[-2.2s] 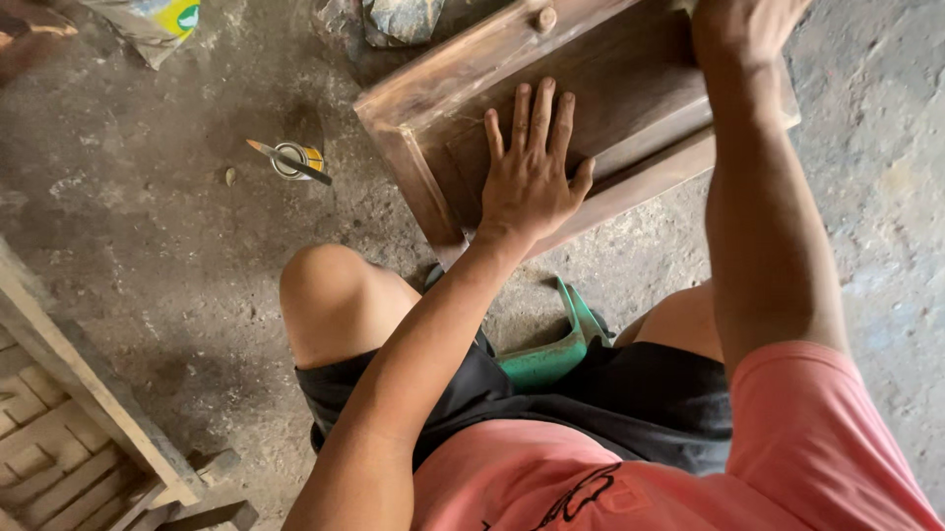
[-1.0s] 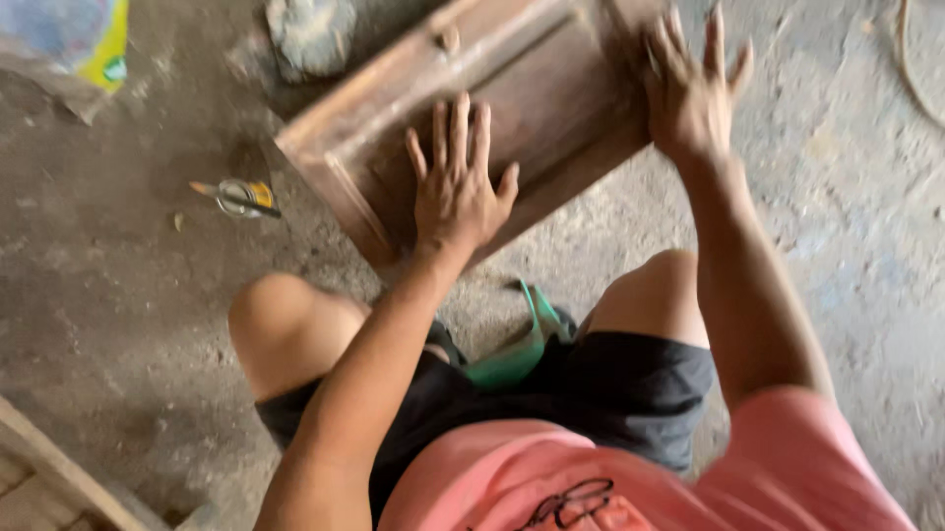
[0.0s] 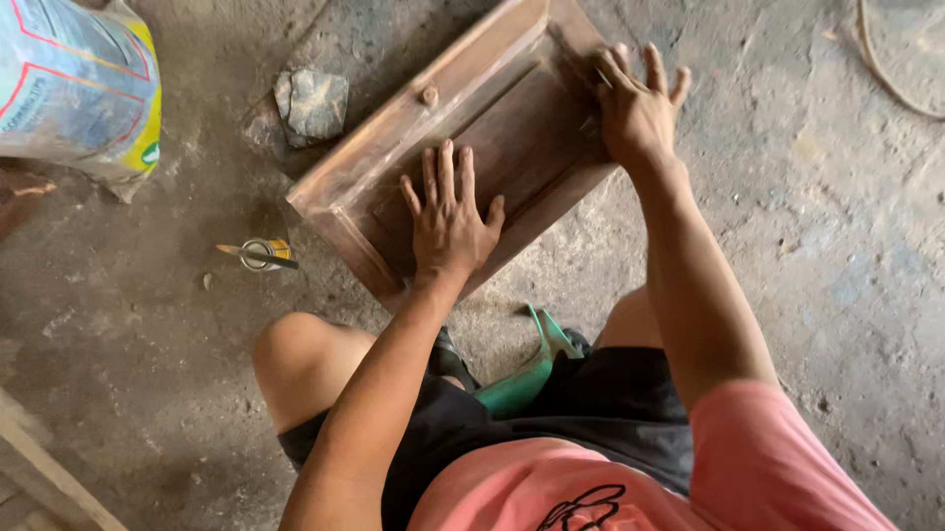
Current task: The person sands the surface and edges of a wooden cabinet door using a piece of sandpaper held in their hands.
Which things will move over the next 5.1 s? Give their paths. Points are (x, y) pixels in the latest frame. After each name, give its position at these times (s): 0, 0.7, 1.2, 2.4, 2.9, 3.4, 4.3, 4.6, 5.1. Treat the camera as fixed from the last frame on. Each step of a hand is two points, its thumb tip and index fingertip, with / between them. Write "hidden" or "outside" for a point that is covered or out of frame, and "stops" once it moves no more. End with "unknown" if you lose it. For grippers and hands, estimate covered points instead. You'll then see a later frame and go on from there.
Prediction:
wooden cabinet door: (470, 150) (468, 139) (474, 137) (483, 136) (478, 128) (474, 127) (468, 137) (471, 133) (480, 150)
piece of sandpaper: (601, 74) (614, 72) (619, 75) hidden hidden hidden (574, 73) (532, 50) (493, 233)
left hand: (496, 193)/(460, 140) (496, 189)/(459, 136) (498, 192)/(463, 138) (499, 189)/(464, 135) (501, 187)/(464, 135) (502, 192)/(467, 139) (505, 191)/(469, 138) (507, 190)/(471, 137) (496, 233)/(484, 169)
right hand: (615, 83)/(608, 55) (636, 85)/(625, 57) (640, 84)/(627, 58) (615, 51)/(593, 28) unknown

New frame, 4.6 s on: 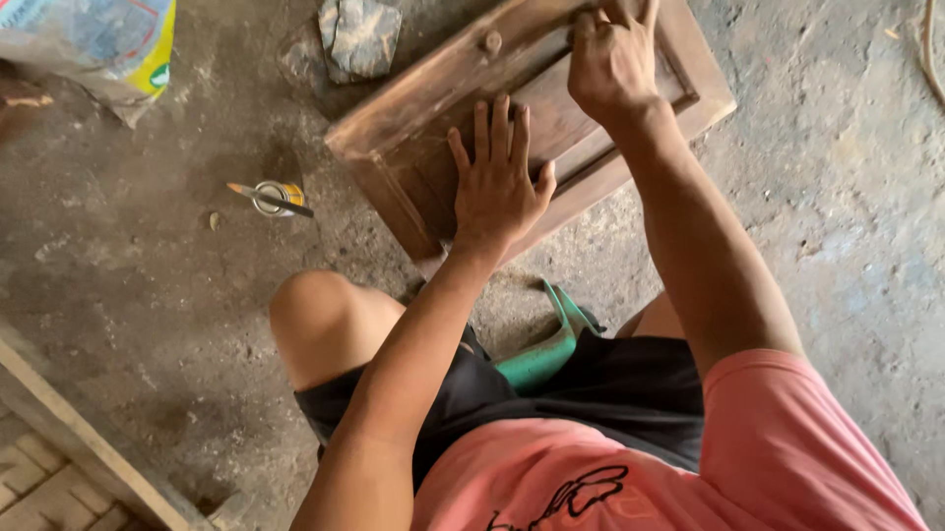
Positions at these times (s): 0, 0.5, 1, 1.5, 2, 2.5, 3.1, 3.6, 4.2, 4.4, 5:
wooden cabinet door: (529, 100) (535, 120) (614, 123) (614, 123) (585, 116) (578, 110) (582, 100) (587, 99) (563, 93) (556, 87) (530, 87)
piece of sandpaper: (594, 21) (530, 210) (537, 224) (563, 232) (562, 157) (541, 175) (612, 120) (629, 104) (651, 84) (644, 64) (626, 13)
left hand: (550, 167)/(520, 107) (530, 211)/(527, 142) (544, 232)/(545, 210) (549, 235)/(539, 225) (505, 148)/(492, 122) (495, 137)/(485, 112) (500, 129)/(488, 106) (507, 131)/(496, 107) (495, 125)/(479, 98) (492, 125)/(474, 99) (484, 121)/(464, 94)
right hand: (599, 19)/(592, 21) (546, 220)/(532, 191) (545, 235)/(546, 219) (567, 252)/(570, 235) (560, 182)/(546, 150) (551, 201)/(534, 168) (603, 158)/(582, 120) (584, 167)/(571, 139) (628, 124)/(632, 73) (610, 137)/(585, 107) (669, 31)/(654, 26)

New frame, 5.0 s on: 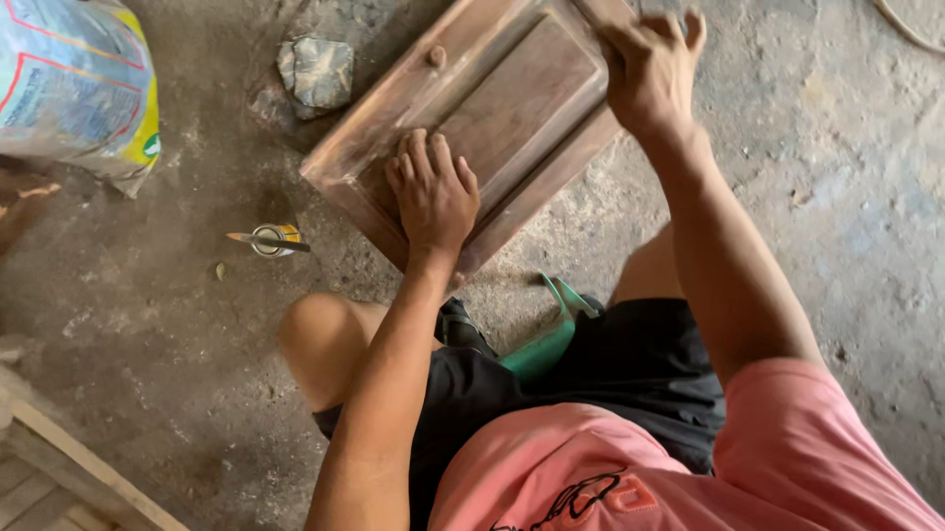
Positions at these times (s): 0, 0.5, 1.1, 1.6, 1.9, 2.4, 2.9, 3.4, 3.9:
wooden cabinet door: (487, 121) (478, 109) (472, 139) (461, 150) (467, 160) (482, 162) (487, 156) (484, 164) (469, 167)
piece of sandpaper: (568, 41) (543, 3) (452, 92) (369, 172) (429, 261) (434, 264) (432, 240) (369, 186) (365, 203)
left hand: (457, 157)/(435, 137) (457, 157)/(432, 132) (349, 192)/(346, 197) (355, 203)/(391, 199) (359, 192)/(396, 204) (363, 187)/(387, 199) (354, 199)/(391, 195) (347, 220)/(374, 201) (348, 212)/(390, 207)
right hand: (610, 49)/(596, 48) (565, 14)/outside (447, 175)/(428, 173) (392, 190)/(368, 184) (446, 285)/(423, 269) (446, 275)/(427, 254) (437, 251)/(425, 229) (383, 206)/(373, 188) (374, 211)/(359, 201)

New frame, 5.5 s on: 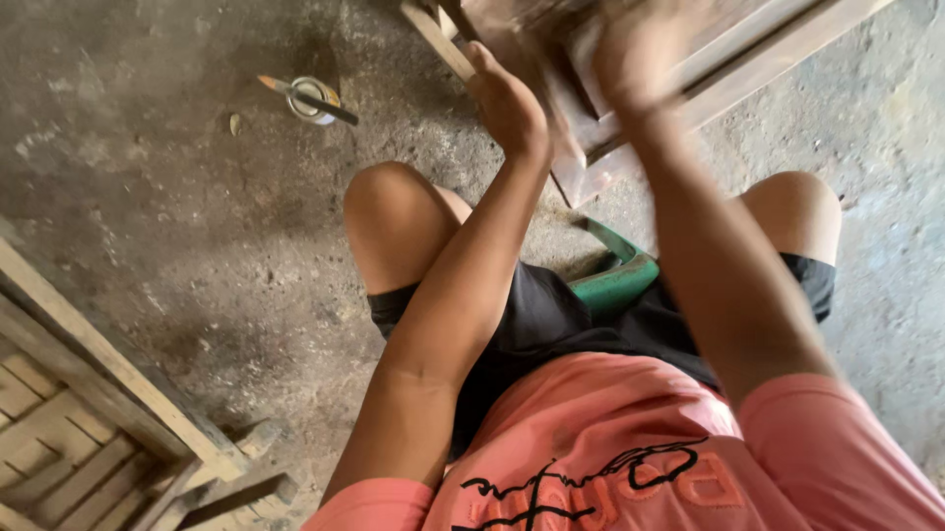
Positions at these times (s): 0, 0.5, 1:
left hand: (476, 51)/(481, 59) (507, 37)/(501, 71) (514, 39)/(505, 68)

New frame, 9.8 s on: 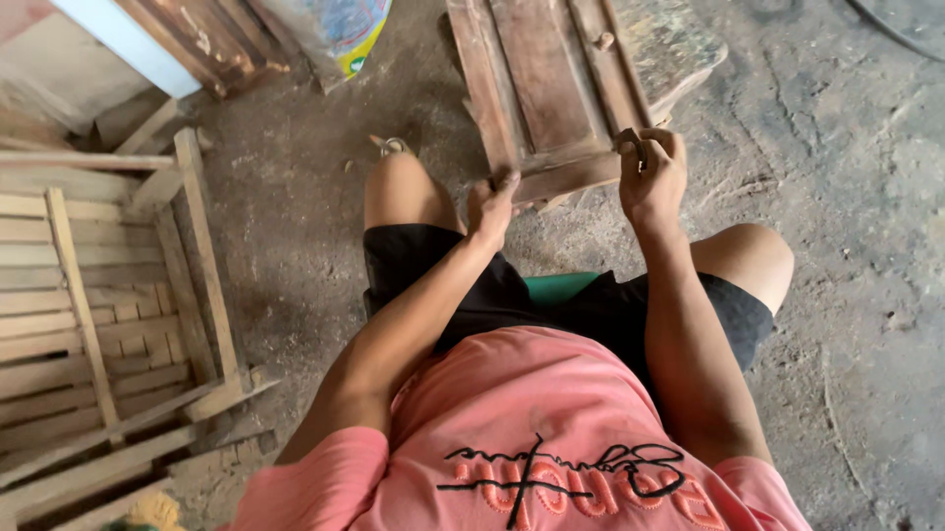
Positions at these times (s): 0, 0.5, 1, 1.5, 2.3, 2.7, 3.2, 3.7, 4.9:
wooden cabinet door: (543, 71) (533, 41) (566, 63) (596, 52) (566, 42) (564, 52) (549, 51) (549, 54) (634, 168)
piece of sandpaper: (631, 145) (653, 136) (498, 133) (478, 125) (568, 59) (615, 22) outside outside hidden
left hand: (516, 170)/(513, 181) (495, 119)/(483, 107) (496, 149)/(491, 112) (495, 140)/(484, 113) (484, 129)/(466, 108) (479, 122)/(465, 107) (473, 124)/(461, 110) (479, 119)/(468, 106) (498, 170)/(461, 161)
right hand: (629, 147)/(635, 146) (654, 142)/(658, 132) (509, 155)/(497, 132) (516, 129)/(490, 104) (601, 81)/(612, 64) (680, 12)/outside outside outside (740, 197)/(715, 174)

